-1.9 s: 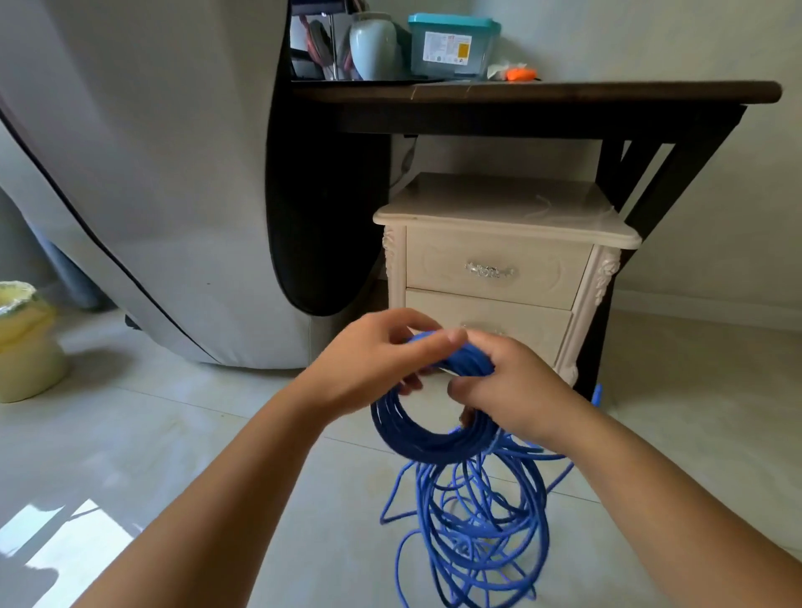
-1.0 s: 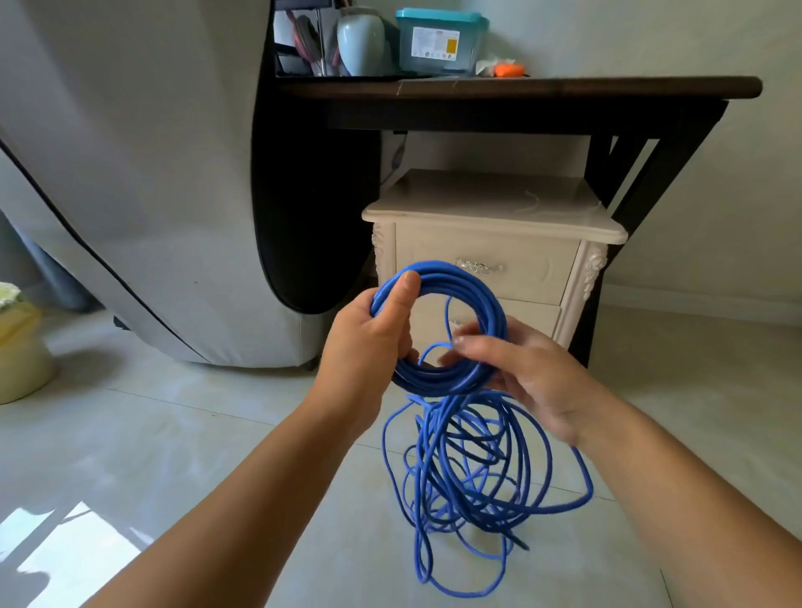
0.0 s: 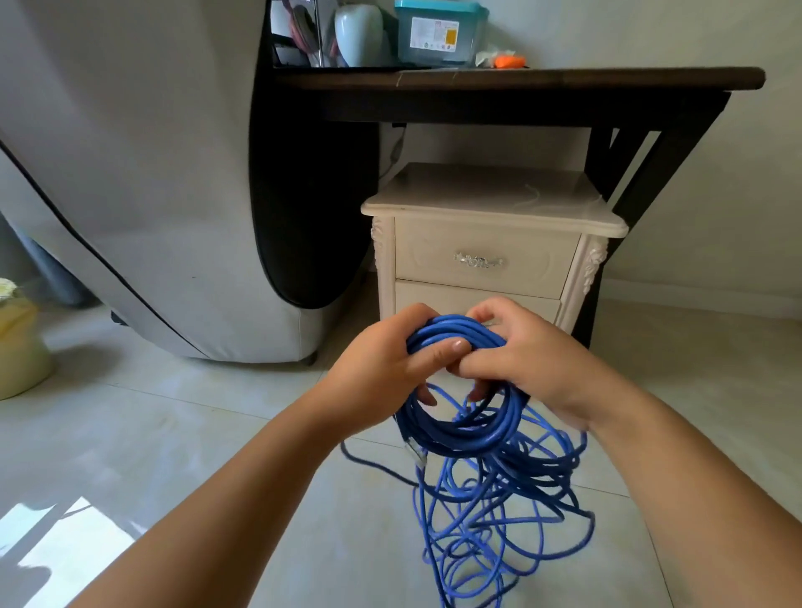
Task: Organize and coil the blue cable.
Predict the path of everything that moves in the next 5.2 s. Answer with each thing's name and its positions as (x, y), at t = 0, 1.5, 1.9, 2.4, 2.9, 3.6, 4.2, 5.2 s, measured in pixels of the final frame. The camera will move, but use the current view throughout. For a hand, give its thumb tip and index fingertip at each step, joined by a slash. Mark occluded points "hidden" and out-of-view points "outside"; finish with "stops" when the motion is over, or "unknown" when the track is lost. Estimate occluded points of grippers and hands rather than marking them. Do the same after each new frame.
blue ethernet cable: (466, 436) (539, 318) (530, 328) (669, 281) (596, 284) (438, 420) (412, 404) (448, 378)
left hand: (466, 343)/(452, 339) (507, 370)/(463, 365) (443, 404)/(441, 358) (303, 366)/(304, 364) (348, 374)/(338, 381) (451, 360)/(442, 351) (407, 313)/(400, 333) (440, 308)/(430, 343)
right hand: (447, 364)/(457, 328) (533, 299)/(567, 306) (531, 295)/(573, 301) (676, 261)/(702, 258) (580, 272)/(613, 274) (437, 348)/(440, 347) (470, 310)/(460, 329) (463, 326)/(457, 313)

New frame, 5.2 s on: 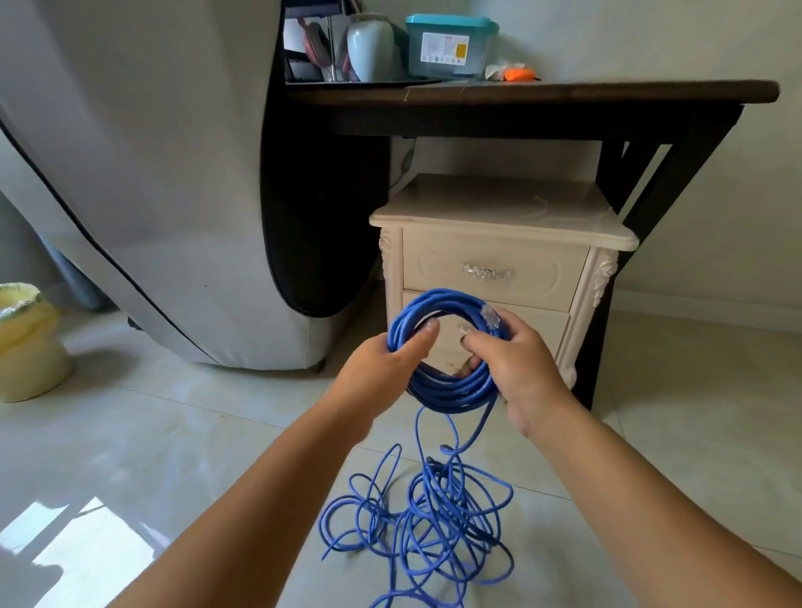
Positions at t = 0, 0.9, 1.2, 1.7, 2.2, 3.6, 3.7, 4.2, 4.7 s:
blue ethernet cable: (449, 394) (417, 410) (427, 408) (437, 420) (444, 410) (418, 386) (412, 375) (449, 389) (435, 436)
left hand: (441, 323)/(431, 357) (396, 291)/(401, 340) (387, 302)/(405, 344) (462, 373)/(441, 306) (444, 318)/(422, 337) (398, 283)/(392, 326) (372, 273)/(380, 321) (406, 297)/(432, 331) (458, 358)/(441, 362)
right hand: (464, 341)/(459, 328) (420, 371)/(425, 349) (438, 357)/(447, 340) (439, 359)/(424, 323) (435, 370)/(443, 327) (466, 300)/(426, 339) (481, 309)/(417, 333) (455, 349)/(468, 333) (436, 377)/(443, 364)

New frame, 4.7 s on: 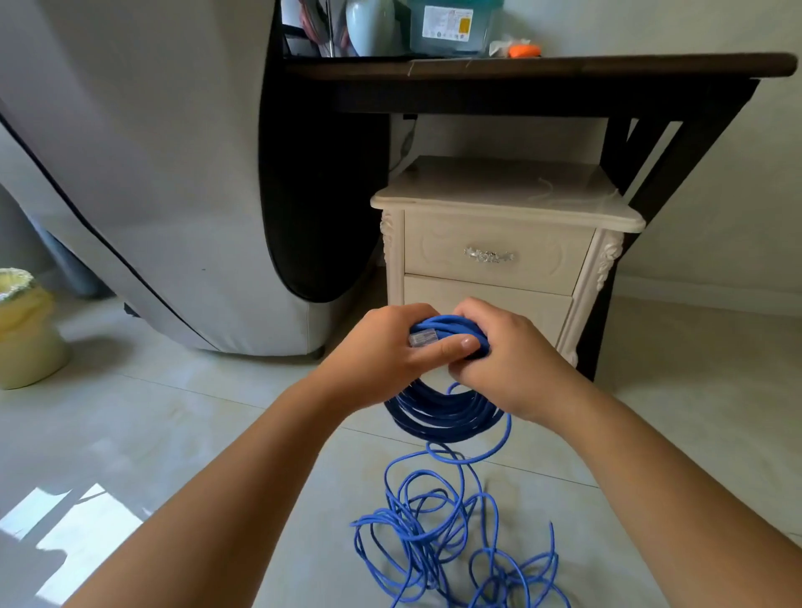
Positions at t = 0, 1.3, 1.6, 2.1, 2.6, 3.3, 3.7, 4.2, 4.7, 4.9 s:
blue ethernet cable: (445, 415) (373, 368) (387, 375) (415, 373) (439, 395) (414, 376) (441, 380) (428, 419) (399, 379) (404, 380)
left hand: (470, 335)/(450, 341) (356, 258)/(363, 313) (356, 265)/(362, 304) (361, 263)/(384, 300) (419, 318)/(413, 272) (398, 295)/(396, 294) (429, 324)/(423, 337) (421, 369)/(449, 312) (377, 301)/(388, 291) (377, 301)/(385, 294)
right hand: (445, 356)/(453, 344) (467, 296)/(436, 335) (455, 316)/(444, 322) (411, 332)/(423, 318) (451, 336)/(441, 318) (408, 388)/(415, 355) (449, 349)/(445, 354) (430, 388)/(432, 383) (425, 385)/(435, 362) (422, 330)/(412, 346)

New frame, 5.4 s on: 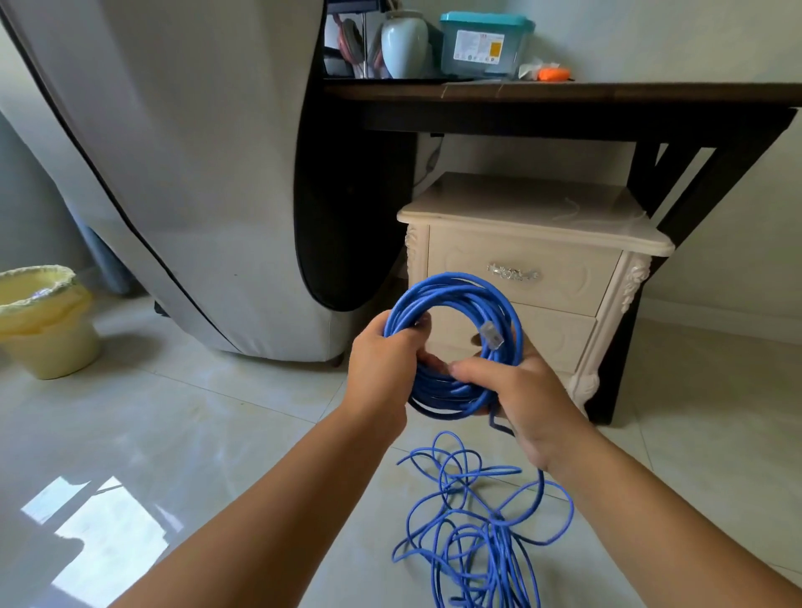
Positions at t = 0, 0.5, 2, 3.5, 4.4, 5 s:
blue ethernet cable: (449, 395) (452, 440) (468, 399) (455, 393) (426, 385) (449, 387)
left hand: (431, 321)/(431, 325) (502, 392)/(484, 331) (437, 309)/(451, 325) (441, 354)/(436, 338) (392, 313)/(399, 314) (430, 339)/(428, 336)
right hand: (453, 368)/(472, 346) (463, 397)/(463, 377) (487, 361)/(491, 359) (468, 364)/(481, 371) (506, 319)/(448, 336) (447, 356)/(462, 344)

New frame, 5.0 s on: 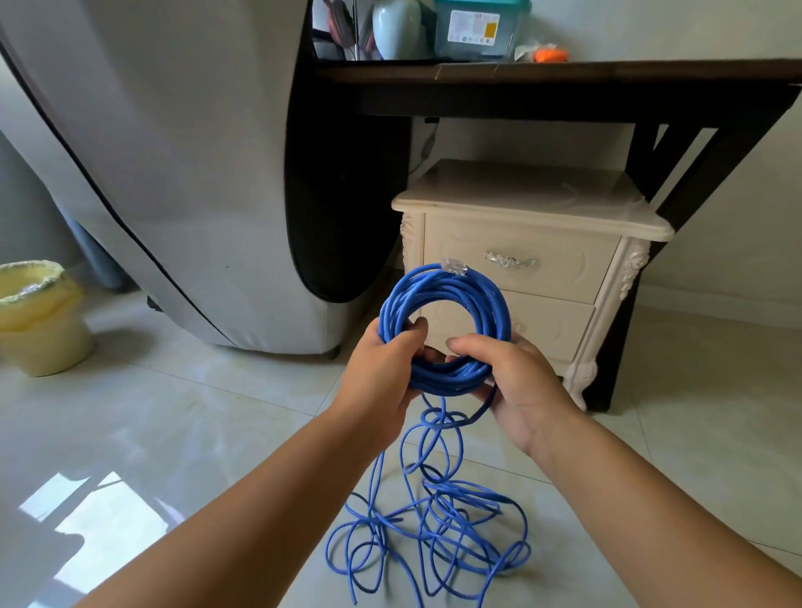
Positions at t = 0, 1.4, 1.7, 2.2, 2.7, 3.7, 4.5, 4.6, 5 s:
blue ethernet cable: (446, 377) (449, 376) (467, 382) (442, 422) (425, 384) (470, 391) (446, 411) (442, 404) (432, 379)
left hand: (426, 328)/(424, 325) (438, 320)/(431, 317) (466, 344)/(430, 295) (431, 349)/(438, 318) (399, 301)/(401, 319) (450, 363)/(435, 276) (427, 327)/(439, 316) (418, 321)/(431, 308) (409, 318)/(410, 311)
right hand: (444, 346)/(459, 333) (447, 339)/(458, 330) (490, 323)/(487, 318) (452, 361)/(440, 337) (452, 334)/(441, 311) (479, 350)/(482, 331) (454, 361)/(448, 317) (455, 373)/(452, 306) (431, 345)/(463, 300)

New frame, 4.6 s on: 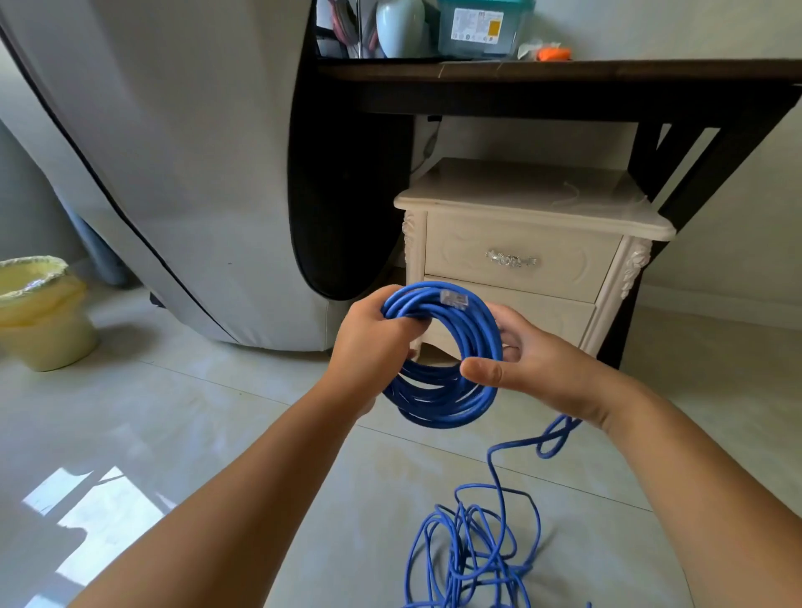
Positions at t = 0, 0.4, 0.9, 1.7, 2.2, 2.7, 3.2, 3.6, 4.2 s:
blue ethernet cable: (442, 400) (433, 375) (490, 352) (554, 334) (493, 424) (479, 423) (482, 387) (477, 367) (446, 404)
left hand: (419, 318)/(432, 305) (410, 315)/(411, 308) (423, 300)/(463, 316) (412, 333)/(434, 349) (403, 291)/(435, 302) (438, 308)/(467, 314) (460, 358)/(486, 350) (443, 290)/(431, 272) (436, 360)/(439, 327)
right hand: (456, 369)/(454, 303) (432, 341)/(464, 298) (504, 318)/(509, 306) (550, 331)/(541, 322) (506, 404)/(485, 386) (488, 407)/(472, 403) (476, 380)/(457, 368) (493, 340)/(496, 324) (450, 364)/(448, 319)

